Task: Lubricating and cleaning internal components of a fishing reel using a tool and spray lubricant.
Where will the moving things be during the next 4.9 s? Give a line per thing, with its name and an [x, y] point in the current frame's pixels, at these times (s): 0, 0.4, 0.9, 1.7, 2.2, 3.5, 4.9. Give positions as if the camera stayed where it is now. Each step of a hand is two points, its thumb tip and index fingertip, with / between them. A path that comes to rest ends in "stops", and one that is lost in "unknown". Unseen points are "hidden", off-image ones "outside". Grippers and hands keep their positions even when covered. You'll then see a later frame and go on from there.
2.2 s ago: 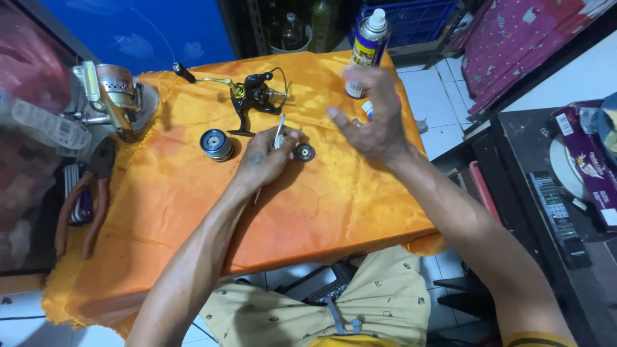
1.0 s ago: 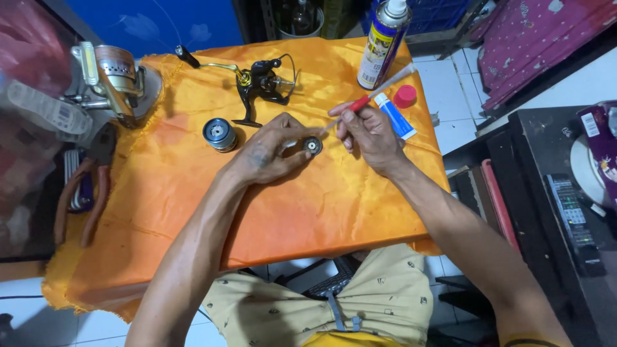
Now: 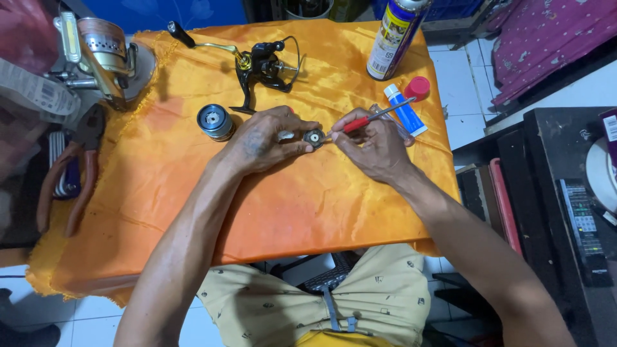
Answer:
left hand: [311, 150]/[316, 126] [307, 151]/[315, 126] [302, 146]/[316, 125] stops

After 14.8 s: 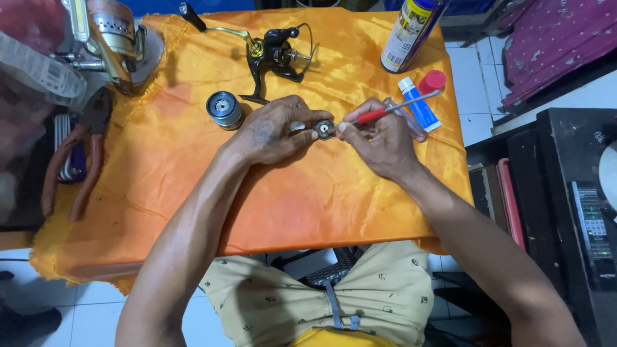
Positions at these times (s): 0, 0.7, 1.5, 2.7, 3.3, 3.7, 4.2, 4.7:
thin brush tool with red grip: [384, 112] [377, 100] [383, 108] [379, 117] [379, 119] [382, 116] [375, 124] [382, 114]

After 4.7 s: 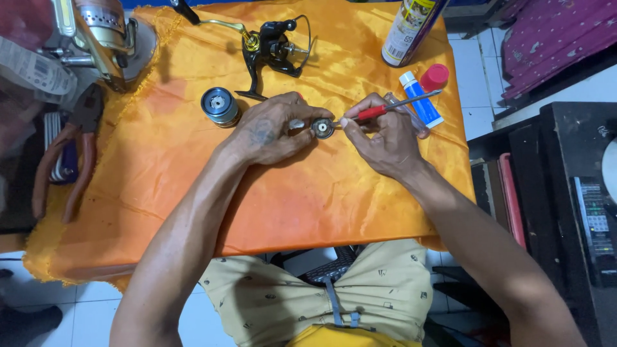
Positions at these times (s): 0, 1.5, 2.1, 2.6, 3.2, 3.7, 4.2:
thin brush tool with red grip: [384, 109] [378, 118] [381, 120] [379, 123] [381, 125] [385, 137] [380, 142]
right hand: [347, 123]/[348, 116] [343, 129]/[341, 122] [348, 126]/[347, 120] [343, 128]/[343, 122] [341, 129]/[344, 122] [345, 130]/[351, 128] [342, 134]/[347, 132]

